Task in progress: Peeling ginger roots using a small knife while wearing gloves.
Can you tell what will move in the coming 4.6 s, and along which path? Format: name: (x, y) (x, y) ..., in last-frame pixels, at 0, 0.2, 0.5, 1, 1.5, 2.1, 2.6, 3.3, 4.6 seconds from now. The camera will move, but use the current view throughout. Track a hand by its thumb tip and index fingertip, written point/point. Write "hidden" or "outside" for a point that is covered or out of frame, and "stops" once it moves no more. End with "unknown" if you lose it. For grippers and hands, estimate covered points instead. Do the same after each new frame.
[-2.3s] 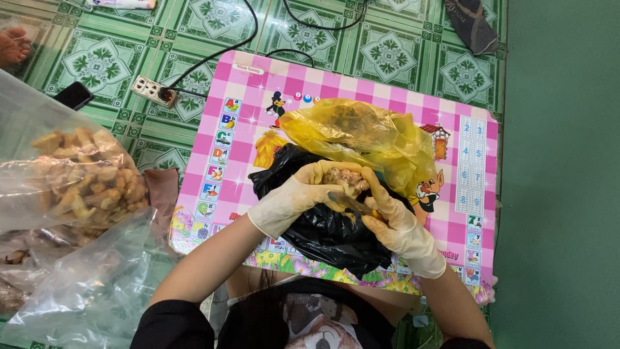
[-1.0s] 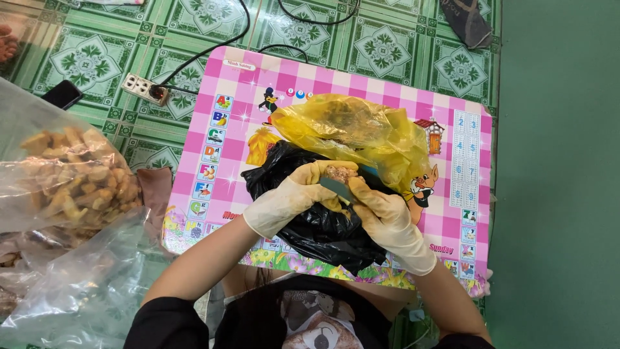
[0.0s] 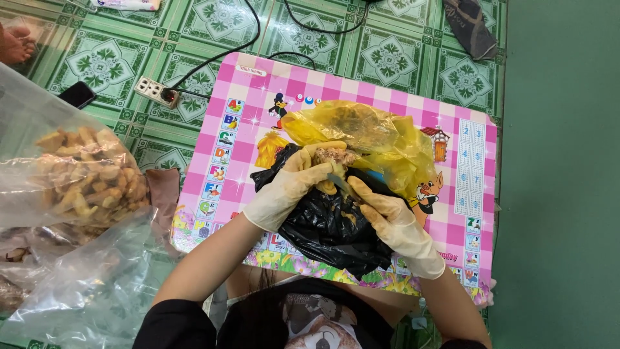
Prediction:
ginger root piece: (335, 161) (337, 168) (344, 182) (345, 184) (349, 184) (341, 186) (339, 177) (337, 178) (340, 185)
small knife with yellow handle: (351, 192) (383, 189) (361, 205) (358, 205) (358, 196) (357, 193) (357, 195) (358, 192) (361, 191)
left hand: (338, 168)/(339, 142) (337, 174)/(345, 147) (343, 191)/(354, 160) (346, 194)/(357, 160) (347, 193)/(358, 166) (342, 189)/(349, 161) (351, 183)/(353, 156) (356, 182)/(360, 160) (347, 200)/(347, 173)
right hand: (361, 208)/(353, 181) (383, 196)/(378, 163) (366, 212)/(380, 175) (359, 213)/(369, 182) (358, 206)/(369, 179) (363, 207)/(357, 184) (368, 205)/(361, 194) (364, 204)/(363, 190) (401, 191)/(391, 185)

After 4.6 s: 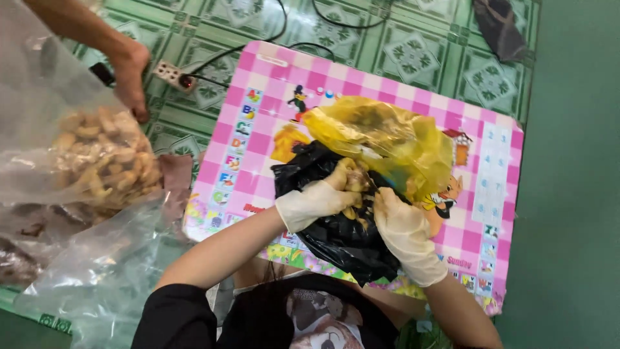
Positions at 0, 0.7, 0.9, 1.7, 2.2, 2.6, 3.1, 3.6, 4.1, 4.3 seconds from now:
ginger root piece: (356, 183) (351, 197) (348, 202) (347, 198) (345, 198) (346, 195) (347, 194) (347, 188) stops
small knife with yellow handle: (375, 190) (373, 194) (365, 206) (374, 198) (368, 204) (366, 199) (367, 199) (367, 192) stops
left hand: (362, 199)/(363, 172) (351, 219)/(359, 191) (348, 223)/(358, 206) (355, 226)/(365, 193) (350, 225)/(363, 200) (353, 218)/(364, 192) (351, 220)/(362, 189) (351, 213)/(363, 186) (351, 209)/(363, 183) (355, 213)/(364, 182)
right hand: (417, 193)/(407, 186) (380, 197)/(390, 204) (359, 210)/(376, 205) (375, 199)/(381, 203) (363, 203)/(380, 206) (353, 204)/(375, 211) (355, 200)/(379, 208) stops

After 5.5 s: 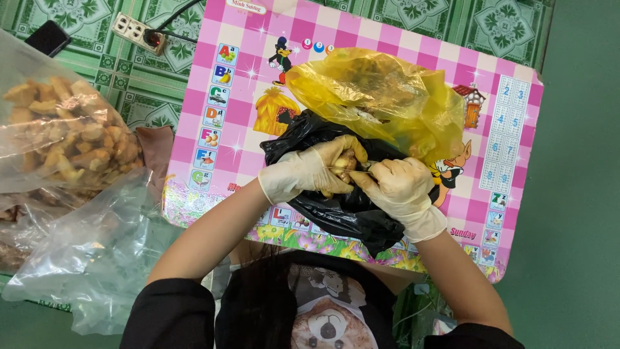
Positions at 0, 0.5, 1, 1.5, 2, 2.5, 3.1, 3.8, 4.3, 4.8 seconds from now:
left hand: (352, 191)/(364, 157) (350, 197)/(363, 159) (353, 198)/(367, 166) (356, 195)/(368, 169) (351, 199)/(364, 166) (355, 204)/(365, 172) (350, 207)/(360, 175) (352, 210)/(361, 175) (352, 209)/(363, 172) (348, 208)/(361, 177)

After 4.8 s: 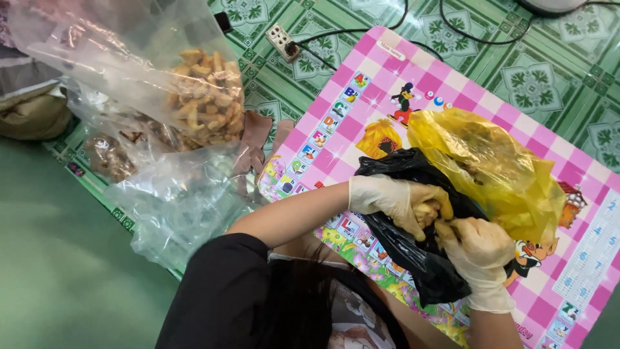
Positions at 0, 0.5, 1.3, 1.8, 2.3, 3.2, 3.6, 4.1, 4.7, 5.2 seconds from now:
ginger root piece: (425, 212) (428, 207) (427, 204) (426, 202) (430, 200) (433, 203) (433, 199) stops
small knife with yellow handle: (446, 222) (446, 216) (445, 217) (443, 211) (448, 213) (450, 214) (453, 213) (449, 214) (456, 209) (448, 211)
left hand: (422, 242)/(445, 221) (430, 238)/(449, 207) (426, 231)/(445, 203) (427, 230)/(449, 197) (427, 230)/(450, 197) (433, 227)/(446, 201) (435, 226)/(445, 197) (443, 216)/(446, 189) (436, 223)/(443, 193) (437, 219)/(444, 191)
right hand: (437, 218)/(451, 230) (434, 218)/(456, 230) (434, 215)/(458, 229) (437, 214)/(458, 224) (436, 213)/(460, 226) (443, 218)/(462, 231) (440, 218)/(459, 230) (438, 218)/(459, 235) (454, 215)/(464, 213) (439, 217)/(460, 230)

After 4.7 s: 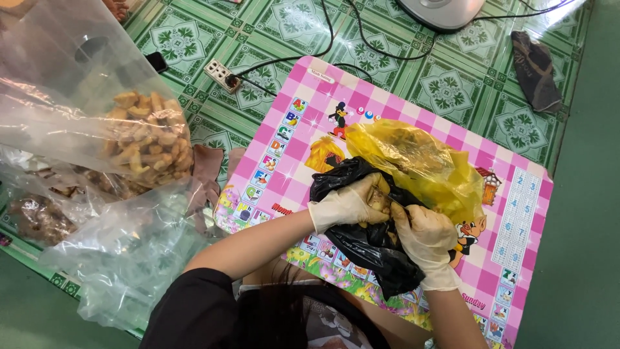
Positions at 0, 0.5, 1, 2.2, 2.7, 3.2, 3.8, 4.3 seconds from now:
left hand: (386, 222)/(387, 193) (387, 218)/(388, 191) (387, 220)/(387, 201) (395, 217)/(389, 198) (393, 218)/(387, 198) (393, 214)/(386, 201) (388, 213)/(387, 199) (391, 223)/(385, 210)
right hand: (399, 211)/(407, 208) (387, 216)/(407, 223) (388, 216)/(408, 222) (391, 211)/(407, 220) stops

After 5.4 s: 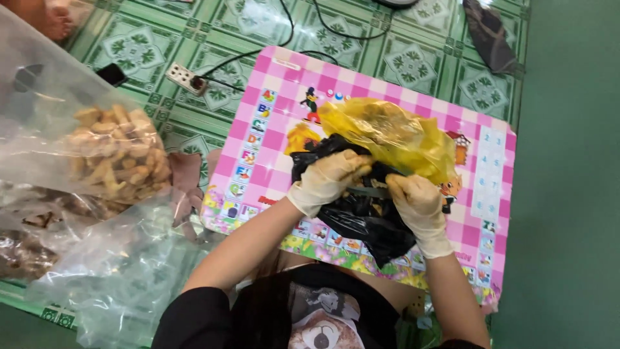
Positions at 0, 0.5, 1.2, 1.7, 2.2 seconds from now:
pink checkered folding table: (363, 176) (363, 176) (362, 168) (363, 163) (364, 155)
left hand: (369, 162)/(364, 169) (322, 157)/(333, 137) (218, 166)/(221, 175) (214, 161)/(222, 172) (273, 164)/(261, 150)
right hand: (384, 181)/(387, 177) (504, 192)/(489, 180) (513, 252)/(502, 252) (511, 239)/(496, 255) (453, 206)/(453, 189)

